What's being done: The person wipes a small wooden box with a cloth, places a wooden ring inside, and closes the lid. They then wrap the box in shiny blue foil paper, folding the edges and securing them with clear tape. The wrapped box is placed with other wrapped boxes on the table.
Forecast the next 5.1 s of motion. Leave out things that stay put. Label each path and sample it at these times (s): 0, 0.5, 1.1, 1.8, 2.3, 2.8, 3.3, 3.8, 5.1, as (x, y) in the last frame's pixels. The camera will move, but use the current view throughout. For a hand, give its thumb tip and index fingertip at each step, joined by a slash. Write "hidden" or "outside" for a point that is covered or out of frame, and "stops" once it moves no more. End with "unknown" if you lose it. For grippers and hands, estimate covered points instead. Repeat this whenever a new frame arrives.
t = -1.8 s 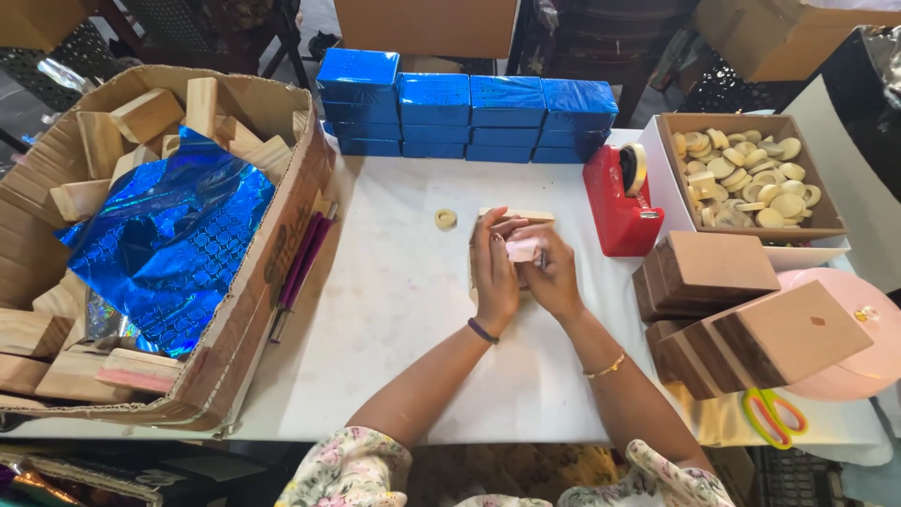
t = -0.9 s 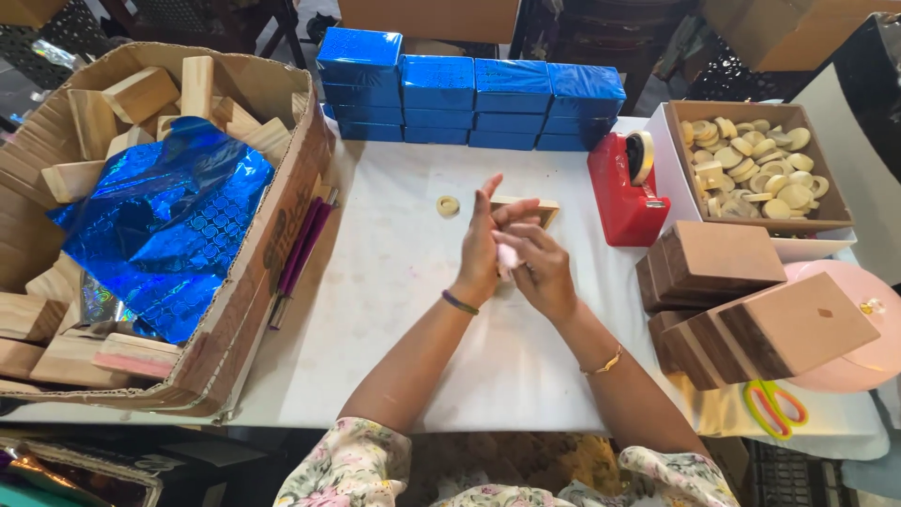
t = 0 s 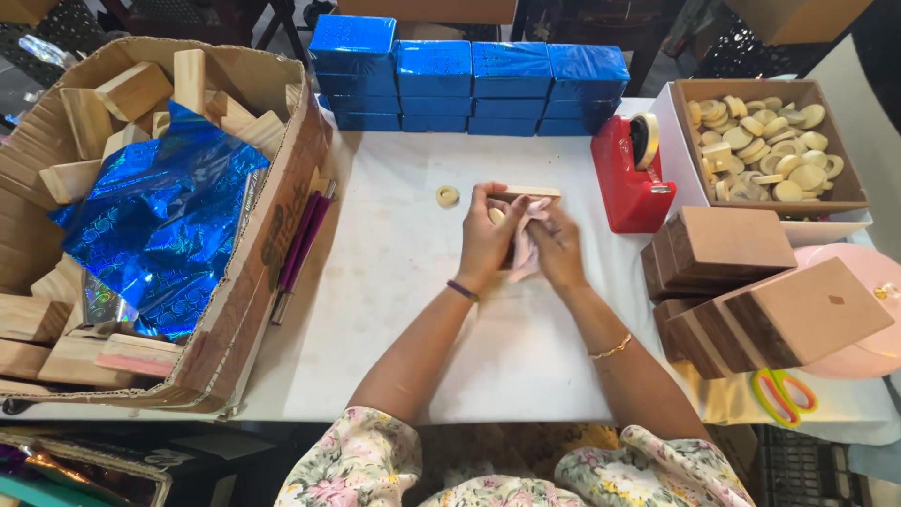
pale pink cloth: (527, 239) (525, 258) (511, 250) (522, 235) (535, 214) (540, 203) (515, 222) (532, 249) (557, 229)
small wooden ring: (496, 215) (501, 228) (497, 242) stops
small wooden ring: (446, 196) (446, 196) (448, 196) (465, 180) (494, 185) (528, 192) (509, 206) (491, 218) (526, 246)
left hand: (522, 203)/(500, 186) (499, 199)/(519, 193) (452, 212)/(447, 193) (463, 180)/(463, 183) (533, 204)/(539, 206) (527, 202)/(528, 201) (506, 204)/(521, 188) (491, 198)/(500, 177) (511, 207)/(498, 213)
right hand: (529, 219)/(519, 213) (504, 246)/(508, 222) (521, 260)/(505, 241) (514, 248)/(513, 234) (547, 204)/(544, 185) (548, 195)/(535, 194) (515, 232)/(511, 226) (516, 236)/(517, 223) (538, 232)/(549, 231)

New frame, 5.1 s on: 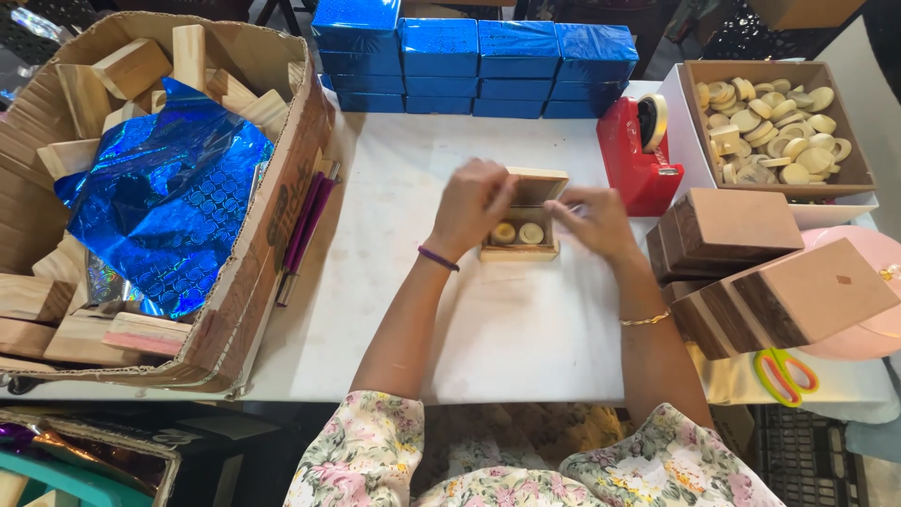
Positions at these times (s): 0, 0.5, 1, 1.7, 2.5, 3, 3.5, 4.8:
small wooden box with hinged lid: (521, 218) (529, 217) (532, 224) (524, 216) (515, 215) (493, 207) stops
pale pink cloth: (569, 214) (588, 239) (588, 239) (588, 239) (596, 223) (620, 218) (618, 204) (614, 213)
blue holographic foil sheets: (166, 196) (166, 196) (166, 196) (166, 196) (166, 196) (166, 196) (166, 196) (123, 192)
left hand: (517, 192)/(504, 199) (498, 183)/(500, 172) (513, 254)/(520, 199) (500, 266)/(517, 183) (510, 248)/(498, 157) (505, 204)/(493, 138) (282, 98)/(282, 90) (185, 161)/(171, 153)
right hand: (544, 218)/(555, 217) (546, 258)/(548, 196) (553, 264)/(543, 192) (564, 190)/(619, 140) (597, 237)/(591, 218) (603, 243)/(605, 240) (610, 179)/(590, 174) (512, 225)/(518, 221)

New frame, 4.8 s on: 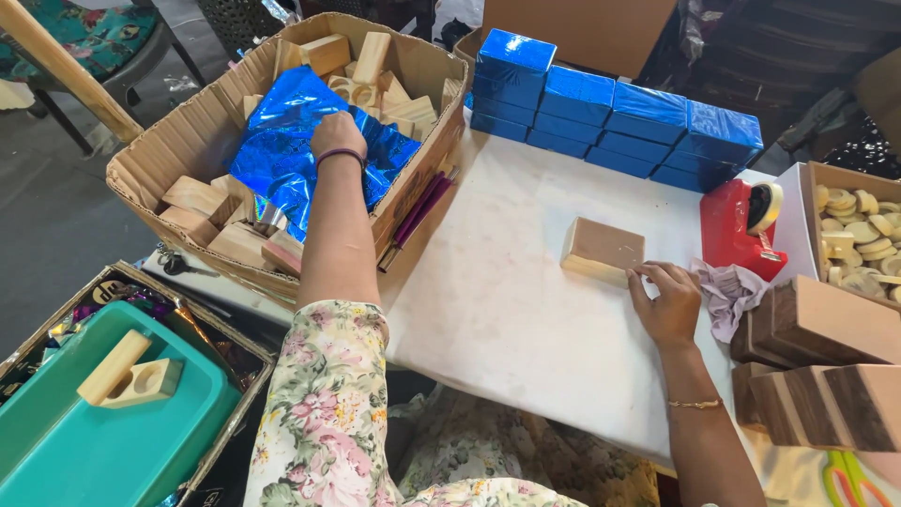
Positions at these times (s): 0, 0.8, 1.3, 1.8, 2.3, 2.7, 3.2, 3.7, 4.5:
blue holographic foil sheet: hidden hidden hidden hidden hidden hidden (350, 184) (309, 152) (527, 131)
blue holographic foil sheets: (307, 148) (312, 142) (312, 134) (319, 131) (332, 117) (327, 115) (352, 92) (340, 114) (324, 145)
left hand: (355, 137)/(346, 128) (400, 146)/(374, 131) (381, 140)/(380, 132) (393, 133)/(384, 125) (409, 142)/(409, 142) (410, 126)/(406, 115) (325, 72)/(314, 71) unknown
right hand: (631, 272)/(637, 270) (631, 272)/(637, 271) (631, 273)/(639, 273) (624, 262)/(632, 258) (430, 131)/(448, 92) (420, 130)/(437, 99) (418, 127)/(421, 118) (400, 158)/(407, 165) (576, 200)/(592, 173)

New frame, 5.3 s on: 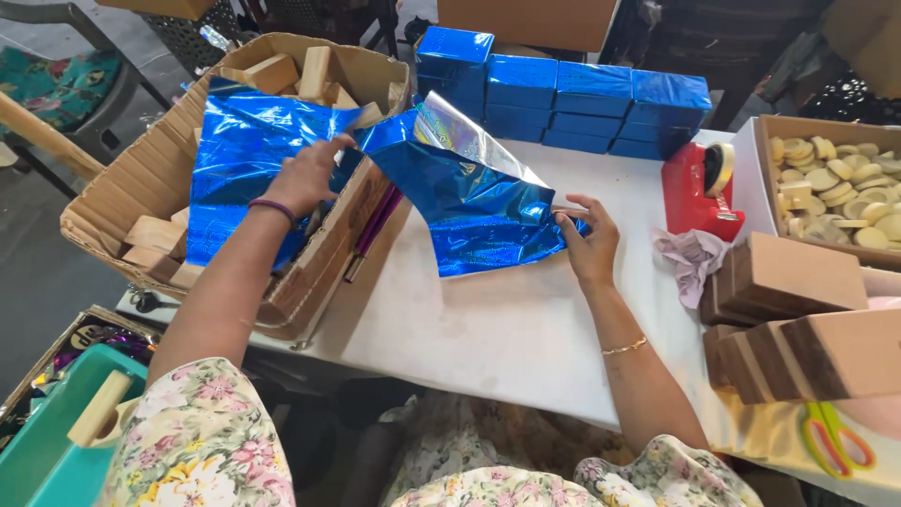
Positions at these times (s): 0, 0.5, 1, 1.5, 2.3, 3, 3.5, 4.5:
small wooden box with hinged lid: (573, 233) (573, 233) (573, 233) (573, 233) (573, 233) (590, 222) (543, 241) (560, 226)
blue holographic foil sheet: (472, 190) (480, 175) (487, 193) (507, 180) (473, 237) (484, 232) (534, 253) (545, 259)
blue holographic foil sheets: (260, 169) (287, 165) (281, 180) stops
left hand: (340, 190)/(353, 149) (354, 146)/(349, 145) (453, 155)/(473, 112) (534, 153)/(543, 138) (473, 218)/(468, 187) (520, 255)/(503, 212) (503, 165)/(492, 151) (515, 220)/(514, 196)
right hand: (557, 216)/(568, 196) (559, 217)/(568, 205) (554, 221)/(570, 215) (524, 239)/(569, 189) (487, 306)/(478, 283) (588, 256)/(626, 208) (559, 270)/(574, 211) (564, 266)/(585, 213)

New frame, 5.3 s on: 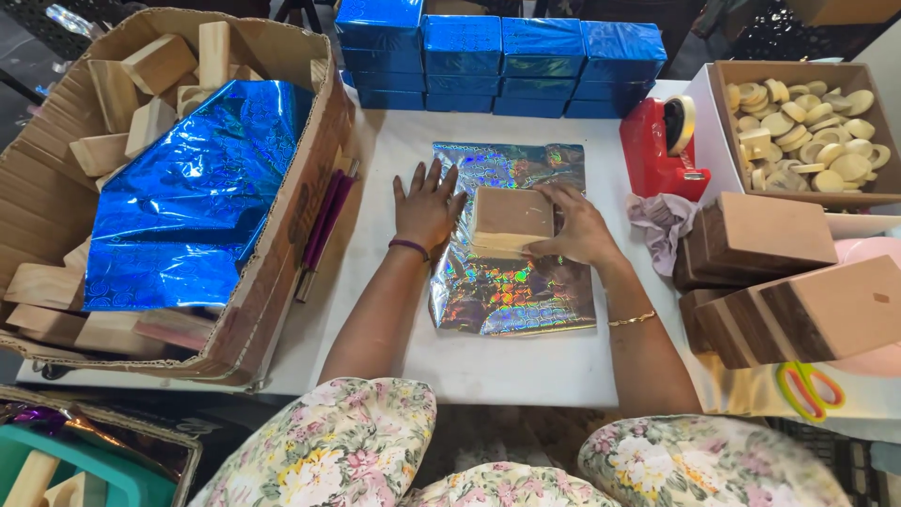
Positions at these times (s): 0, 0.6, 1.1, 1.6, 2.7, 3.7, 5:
small wooden box with hinged lid: (512, 223) (528, 213) (528, 213) (528, 213) hidden hidden hidden
blue holographic foil sheet: (510, 246) (514, 247) (512, 195) (508, 194) (503, 192) (501, 196) (514, 203)
left hand: (461, 195)/(454, 166) (500, 338)/(501, 329) (508, 172)/(511, 166) (497, 173)/(498, 172) (498, 177)/(496, 162) (459, 171)/(453, 154) (497, 262)/(503, 196)
right hand: (529, 255)/(538, 186) (557, 202)/(561, 171) (590, 235)/(579, 158) (565, 239)/(565, 222) (498, 244)/(515, 184) (511, 257)/(523, 186) (545, 184)/(540, 178)

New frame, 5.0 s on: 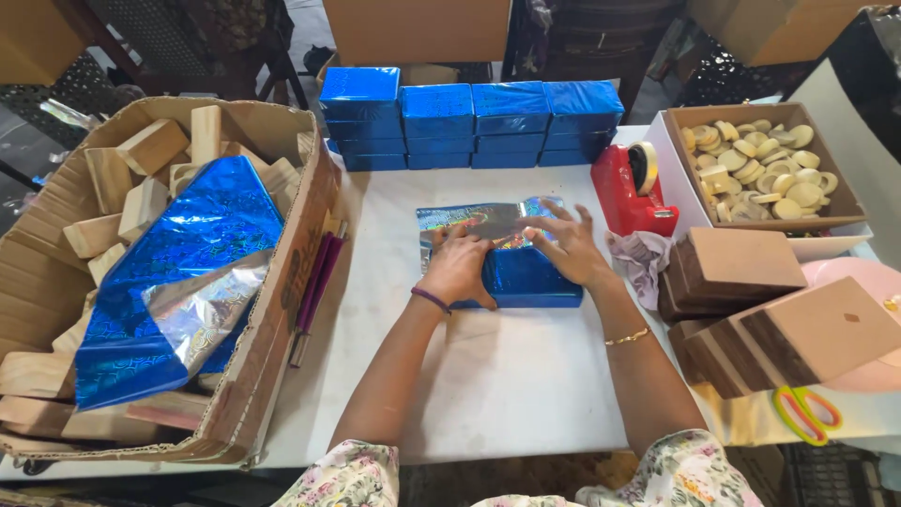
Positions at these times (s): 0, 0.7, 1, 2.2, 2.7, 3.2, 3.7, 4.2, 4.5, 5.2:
strip of clear tape: hidden hidden hidden hidden (666, 213) (641, 181) (504, 237) (502, 242) (505, 242) (510, 246)
left hand: (490, 313)/(490, 250) (494, 314)/(492, 250) (493, 313)/(492, 249) (499, 313)/(496, 249) (498, 314)/(496, 249) (495, 312)/(492, 248) (491, 326)/(497, 265) (494, 324)/(502, 266) stops
right hand: (527, 236)/(522, 230) (659, 206)/(670, 198) (662, 203)/(670, 200) (672, 223)/(694, 183) (679, 220)/(704, 188) (645, 183)/(645, 179) (531, 244)/(512, 232) (514, 259)/(501, 237) (516, 257)/(505, 243) (515, 267)/(511, 243)

